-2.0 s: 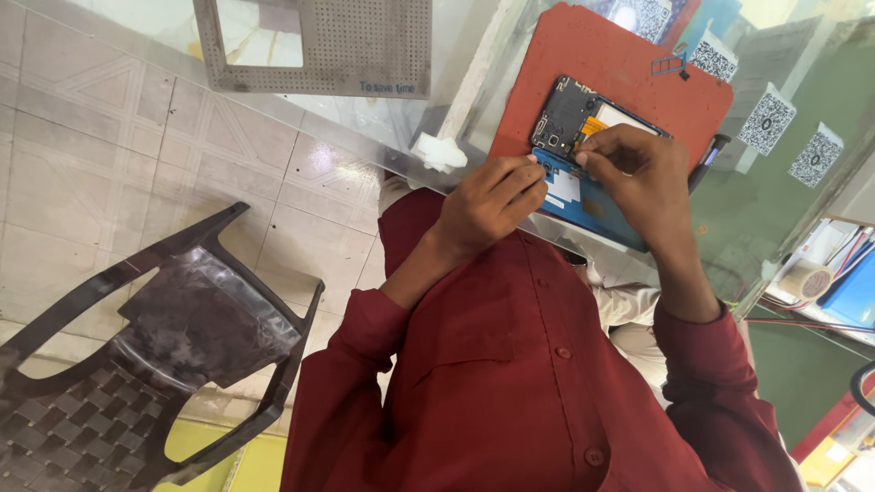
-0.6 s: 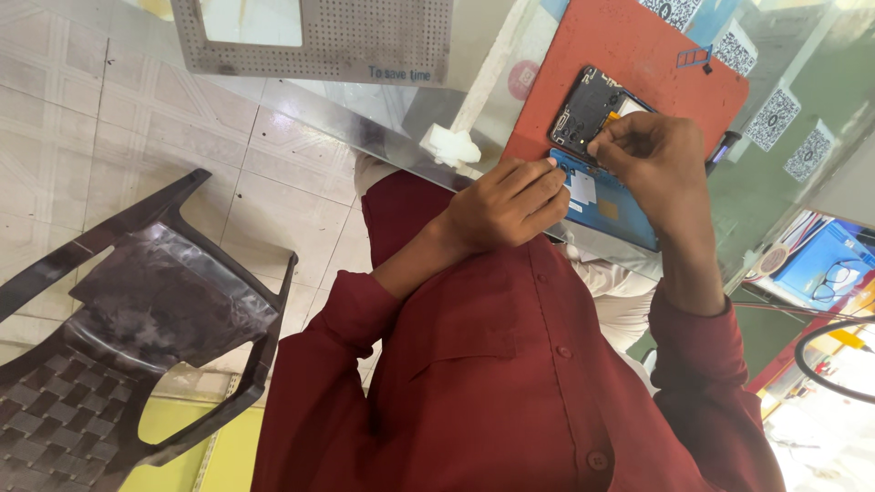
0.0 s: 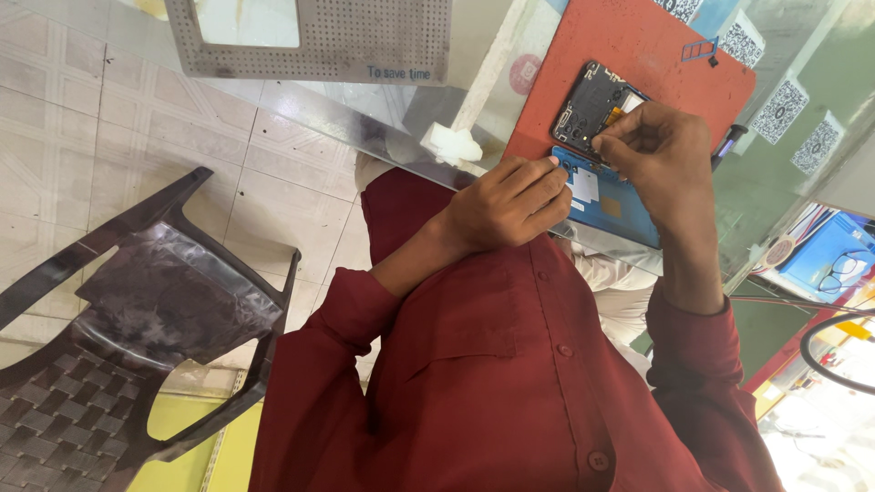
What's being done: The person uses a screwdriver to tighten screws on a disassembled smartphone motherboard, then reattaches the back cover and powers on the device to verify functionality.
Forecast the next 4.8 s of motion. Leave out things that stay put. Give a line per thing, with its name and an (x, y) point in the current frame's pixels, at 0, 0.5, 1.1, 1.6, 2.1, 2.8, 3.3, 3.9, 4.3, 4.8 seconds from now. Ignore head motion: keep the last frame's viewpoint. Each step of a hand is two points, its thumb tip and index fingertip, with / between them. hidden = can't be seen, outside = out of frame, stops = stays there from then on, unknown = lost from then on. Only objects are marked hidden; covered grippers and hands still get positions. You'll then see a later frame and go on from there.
left hand: (564, 193)/(556, 191) (563, 191)/(555, 192) (558, 195)/(556, 192) (550, 195)/(554, 194) (553, 193)/(559, 191) (565, 188)/(567, 184) stops
right hand: (601, 142)/(608, 141) (598, 142)/(609, 139) (599, 141)/(610, 140) (728, 100)/(735, 90) (701, 92)/(705, 95) (617, 148)/(611, 137) (609, 139)/(608, 129) (608, 137)/(610, 133) (612, 141)/(614, 137) (604, 142)/(607, 137)

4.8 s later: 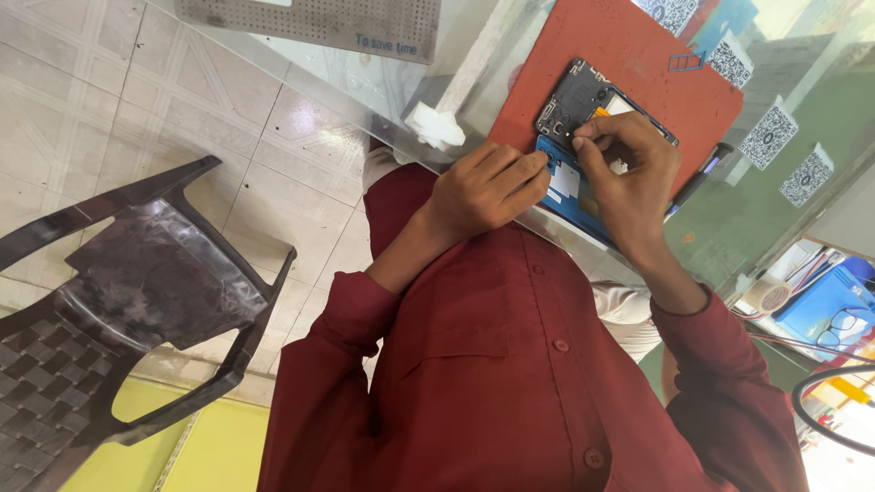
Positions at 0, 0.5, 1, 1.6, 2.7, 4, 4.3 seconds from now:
left hand: (538, 171)/(534, 173) (538, 173)/(535, 174) (536, 169)/(534, 172) (533, 173)/(532, 174) (533, 171)/(531, 171) (516, 175)/(541, 166) (515, 171)/(543, 147)
right hand: (581, 141)/(584, 135) (582, 140)/(588, 137) (581, 138)/(587, 139) (577, 136)/(593, 129) (576, 134)/(593, 140) (570, 146)/(583, 146) (664, 196)/(672, 194)

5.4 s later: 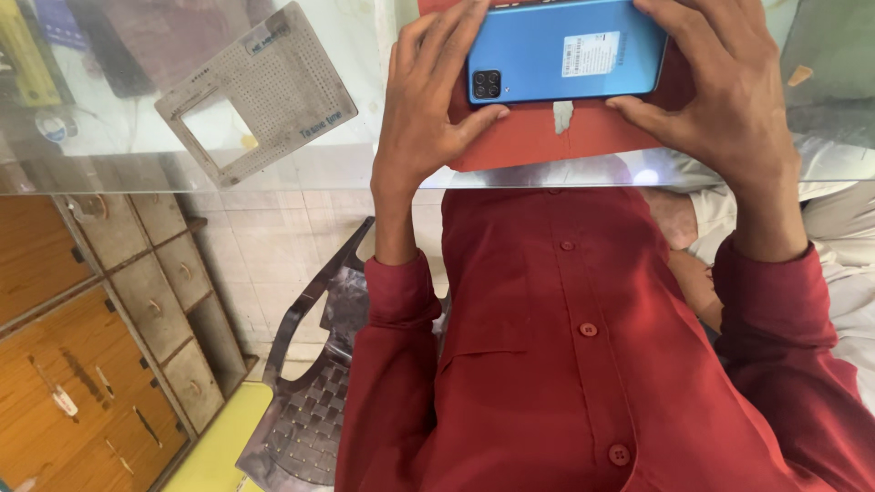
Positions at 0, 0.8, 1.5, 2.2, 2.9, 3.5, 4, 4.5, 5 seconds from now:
smartphone: (566, 52) (565, 28) (563, 21) (556, 15) (553, 30) (545, 7) outside outside outside
blue phone back cover: (566, 51) (566, 29) (564, 22) (558, 16) (553, 29) outside outside outside outside
left hand: (512, 118)/(482, 4) (503, 108)/outside (509, 98)/outside (499, 95)/outside (495, 111)/(482, 0) (500, 34)/outside outside outside outside
right hand: (625, 101)/(655, 20) (627, 84)/outside (622, 88)/outside (613, 77)/outside (611, 84)/outside (612, 28)/(613, 3) outside outside outside

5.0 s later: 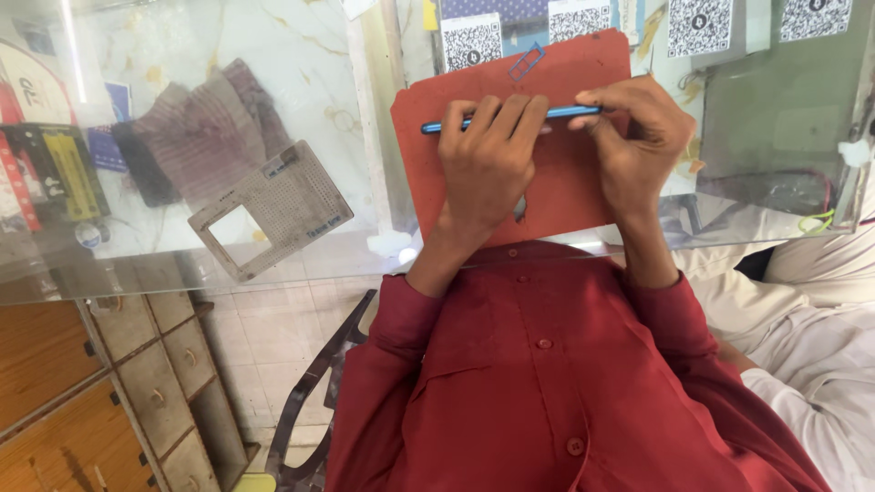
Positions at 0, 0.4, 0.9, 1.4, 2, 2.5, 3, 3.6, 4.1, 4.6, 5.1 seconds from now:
smartphone: (513, 119) (540, 137) (540, 155) (541, 155) (545, 126) (522, 128) (524, 124) (550, 124) (552, 123) (559, 123) (560, 125)
blue phone back cover: (513, 116) (540, 134) (536, 149) (537, 148) (544, 122) (521, 124) (524, 122) (549, 120) (552, 119) (559, 120) (560, 122)
left hand: (536, 116)/(541, 101) (525, 144)/(514, 119) (544, 162)/(531, 153) (532, 157)/(530, 159) (481, 154)/(460, 134) (503, 137)/(496, 119) (497, 138)/(496, 121) (546, 133)/(543, 109) (534, 128)/(541, 112) (584, 123)/(578, 105) (587, 122)/(581, 108)
right hand: (579, 107)/(584, 88) (553, 152)/(573, 122) (551, 171)/(567, 150) (547, 182)/(574, 157) (576, 119)/(558, 119) (523, 134)/(526, 125) (523, 130)/(523, 120) (570, 131)/(580, 115) (570, 131)/(578, 115) (602, 123)/(611, 107) (599, 124)/(608, 107)

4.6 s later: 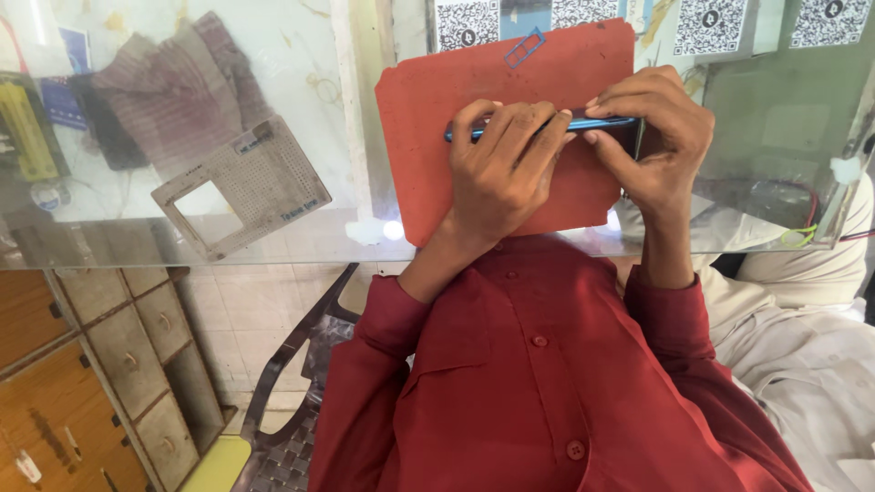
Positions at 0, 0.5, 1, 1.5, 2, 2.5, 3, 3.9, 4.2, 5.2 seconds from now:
smartphone: (543, 127) (544, 130) (545, 125) (544, 127) (540, 118) (537, 149) (534, 160) (494, 152) (493, 151) (527, 138)
blue phone back cover: (543, 124) (544, 127) (545, 124) (544, 125) (540, 117) (537, 142) (532, 153) (494, 149) (492, 147) hidden
left hand: (567, 131)/(563, 113) (571, 130)/(566, 116) (585, 132)/(586, 110) (608, 128)/(614, 104) (593, 118)/(604, 91) (524, 158)/(509, 136) (534, 182)/(519, 163) (467, 159)/(466, 141) (464, 160)/(466, 143) (458, 141)/(450, 87)
right hand: (587, 129)/(598, 114) (584, 131)/(594, 114) (623, 128)/(639, 107) (618, 129)/(633, 104) (618, 136)/(634, 106) (553, 153)/(560, 125) (550, 183)/(562, 166) (498, 156)/(492, 147) (507, 158)/(510, 149) (593, 88)/(592, 64)

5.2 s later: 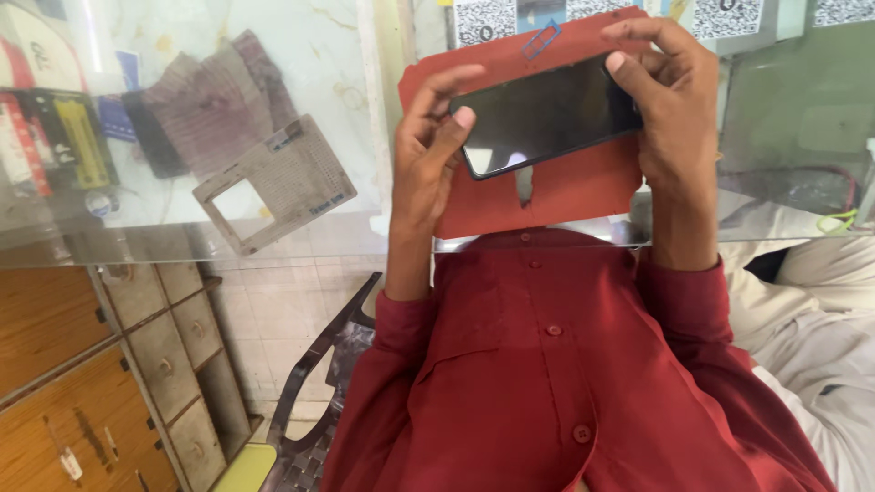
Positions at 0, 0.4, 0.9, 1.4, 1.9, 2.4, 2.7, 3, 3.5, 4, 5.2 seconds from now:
smartphone: (547, 116) (524, 128) (458, 154) (471, 148) (469, 149) (470, 134) (473, 136) (474, 150) (467, 159) stops
blue SIM tray: (541, 41) (541, 41) (537, 39) (507, 88) (489, 98) (553, 137) (541, 195) (531, 210) (517, 215) (514, 216) (499, 218)
left hand: (478, 118)/(469, 69) (490, 121)/(467, 98) (422, 115)/(438, 101) (444, 105)/(456, 89) (443, 110)/(448, 86) (471, 181)/(456, 190) (438, 186)/(449, 187) (436, 209)/(452, 190) (430, 214)/(447, 195) (433, 215)/(451, 196) (477, 236)/(444, 166)
right hand: (613, 65)/(611, 41) (578, 108)/(551, 112) (556, 36)/(548, 13) (521, 89)/(525, 87) (505, 97)/(511, 99) (563, 136)/(587, 130) (560, 195)/(581, 176) (544, 214)/(571, 199) (531, 217)/(569, 202) (528, 218)/(566, 204) (510, 219)/(508, 197)

